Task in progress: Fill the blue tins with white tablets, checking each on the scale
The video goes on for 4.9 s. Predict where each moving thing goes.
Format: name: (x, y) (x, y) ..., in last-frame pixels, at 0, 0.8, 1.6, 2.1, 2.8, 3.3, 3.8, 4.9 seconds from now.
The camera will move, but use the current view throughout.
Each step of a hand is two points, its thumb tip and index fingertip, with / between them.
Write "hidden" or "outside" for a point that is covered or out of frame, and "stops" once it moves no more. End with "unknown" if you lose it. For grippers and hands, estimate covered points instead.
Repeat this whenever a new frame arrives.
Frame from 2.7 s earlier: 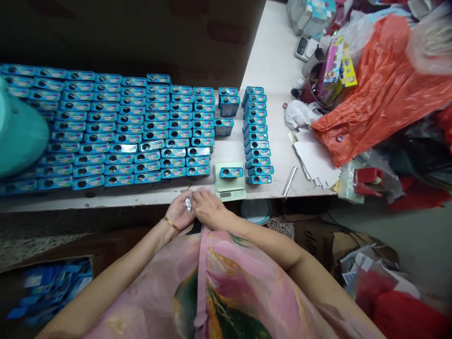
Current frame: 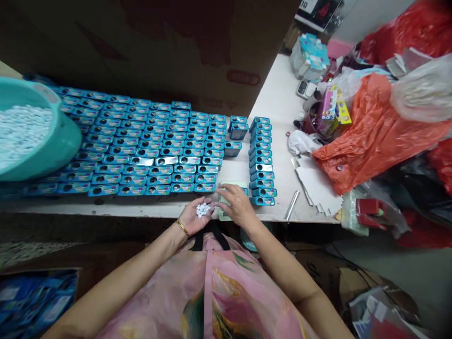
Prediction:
blue tin: (239, 130) (234, 128) (231, 192) (238, 194) stops
handful of white tablets: (203, 209) (164, 217) (189, 213) (188, 227) (201, 213) (200, 217) (191, 231) (191, 220)
left hand: (206, 200)/(208, 199) (167, 208)/(169, 205) (192, 204)/(198, 203) (194, 213)/(204, 210) (204, 205)/(213, 200) (202, 207)/(211, 204) (195, 222)/(199, 221) (195, 212)/(202, 207)
right hand: (218, 206)/(214, 193) (237, 133)/(235, 130) (236, 197)/(230, 195) (198, 228)/(193, 225) (224, 200)/(221, 198) (231, 201)/(225, 196) (202, 231)/(199, 227) (257, 190)/(254, 188)

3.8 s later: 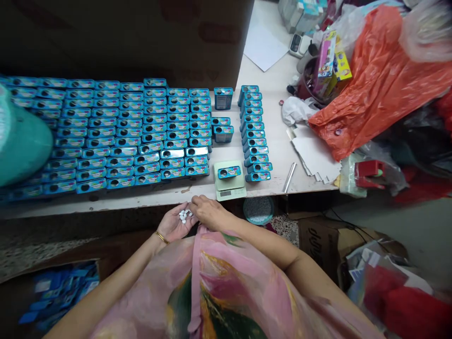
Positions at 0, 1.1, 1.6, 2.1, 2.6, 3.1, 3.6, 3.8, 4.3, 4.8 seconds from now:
blue tin: (229, 172) (229, 172) (229, 172) (229, 172) (229, 172) (229, 172) (229, 172) (229, 172) (224, 152) (222, 142)
handful of white tablets: (185, 215) (183, 204) (183, 207) (189, 210) (187, 209) (188, 209) (184, 215) (184, 214) (172, 213) (157, 219)
left hand: (188, 205)/(191, 205) (186, 196)/(193, 190) (186, 200)/(192, 193) (194, 205)/(198, 197) (193, 205)/(201, 195) (194, 206)/(202, 193) (192, 210)/(200, 197) (191, 210)/(200, 196) (179, 208)/(187, 192) (164, 210)/(165, 197)
right hand: (196, 214)/(193, 210) (247, 166)/(243, 163) (230, 171)/(227, 170) (199, 208)/(191, 202) (223, 178)/(217, 175) (214, 195)/(207, 191) (208, 196)/(202, 196) (226, 175)/(221, 172) (227, 156)/(223, 145) (224, 101)/(220, 88)

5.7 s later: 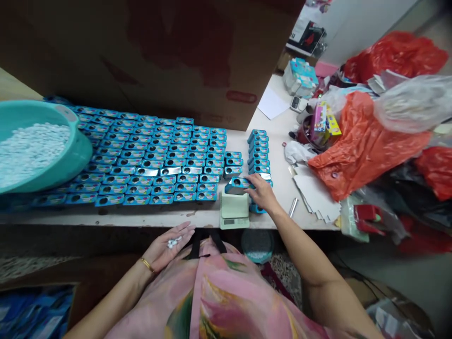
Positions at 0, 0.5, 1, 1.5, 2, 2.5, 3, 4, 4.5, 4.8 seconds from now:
blue tin: (239, 186) (235, 203) (235, 203) (235, 203) (234, 204) (222, 209) (222, 212) (234, 206) (237, 204) (237, 204)
handful of white tablets: (173, 242) (194, 238) (191, 250) (195, 246) (197, 237) (203, 220) (207, 217) (199, 223) (193, 245) (192, 246)
left hand: (181, 236)/(188, 222) (197, 225)/(206, 223) (199, 234)/(209, 229) (201, 232)/(206, 231) (205, 225)/(208, 222) (206, 206)/(209, 210) (209, 204)/(212, 207) (204, 217)/(207, 211) (200, 239)/(204, 238) (197, 245)/(202, 242)
right hand: (246, 189)/(243, 178) (214, 233)/(208, 223) (200, 249)/(196, 248) (201, 246)/(196, 243) (240, 212)/(237, 200) (228, 219)/(222, 203) (229, 219)/(223, 206) (239, 210)/(238, 201) (201, 240)/(198, 239) (198, 244)/(196, 243)

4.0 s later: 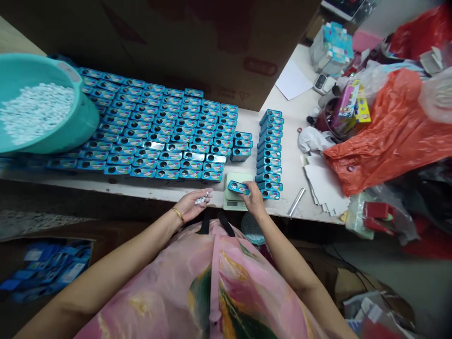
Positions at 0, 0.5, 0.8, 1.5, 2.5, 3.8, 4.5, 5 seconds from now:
blue tin: (239, 188) (241, 153) stops
blue tin: (270, 195) (270, 195) (270, 195) (270, 195) (270, 195) (267, 194) (245, 187) (244, 184)
handful of white tablets: (202, 200) (195, 220) (194, 220) (211, 204) (162, 203) (171, 217) (200, 216) (211, 223)
left hand: (207, 195)/(211, 190) (202, 215)/(206, 214) (199, 220)/(204, 218) (214, 191)/(220, 197) (168, 196)/(167, 196) (176, 207)/(177, 210) (201, 207)/(205, 208) (212, 214)/(216, 211)
right hand: (243, 192)/(243, 183) (203, 216)/(200, 214) (200, 219)/(198, 219) (227, 199)/(226, 187) (270, 141)/(269, 136) (271, 197)/(266, 192) (251, 191)/(247, 191) (217, 223)/(214, 219)

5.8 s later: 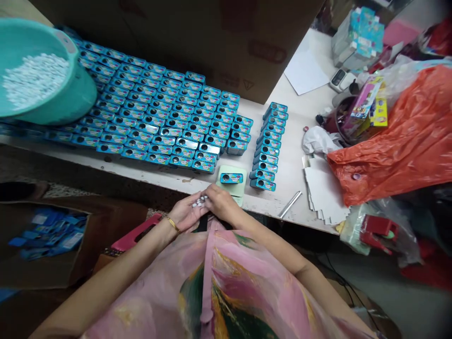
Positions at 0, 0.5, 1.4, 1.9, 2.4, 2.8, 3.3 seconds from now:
handful of white tablets: (200, 202) (206, 191) (204, 195) (203, 198) hidden hidden hidden
left hand: (202, 194)/(206, 193) (208, 186)/(212, 183) (196, 197)/(201, 195) (199, 193)/(207, 191) (184, 201)/(199, 198) (197, 182)/(214, 183) (176, 191)/(186, 188)
right hand: (207, 201)/(202, 198) (226, 183)/(221, 179) (202, 203)/(197, 203) (222, 187)/(216, 184) (192, 215)/(189, 217) (216, 192)/(213, 193) (254, 175)/(250, 173)

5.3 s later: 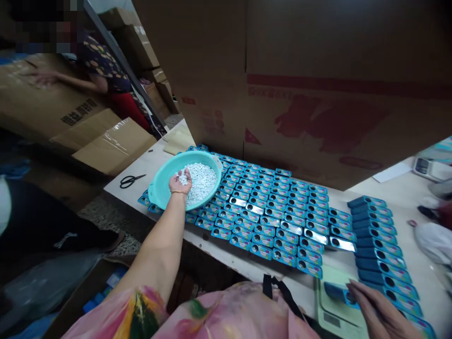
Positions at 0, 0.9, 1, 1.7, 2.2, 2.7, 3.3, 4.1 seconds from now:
blue tin: (340, 294) (340, 294) (340, 294) (340, 294) (340, 294) (350, 287) (357, 291) (369, 294)
handful of white tablets: (183, 178) (316, 284) (326, 296) (341, 315) outside outside outside outside
left hand: (179, 174)/(183, 171) (311, 277)/(319, 274) (320, 290)/(327, 286) (335, 301)/(341, 299) (321, 323)/(329, 322) outside outside (324, 329)/(334, 329)
right hand: (354, 301)/(351, 286) (328, 311)/(318, 300) (336, 326)/(327, 317) (388, 308)/(375, 299) (369, 300)/(358, 294) (386, 301)/(375, 294) (383, 313)/(372, 303) outside

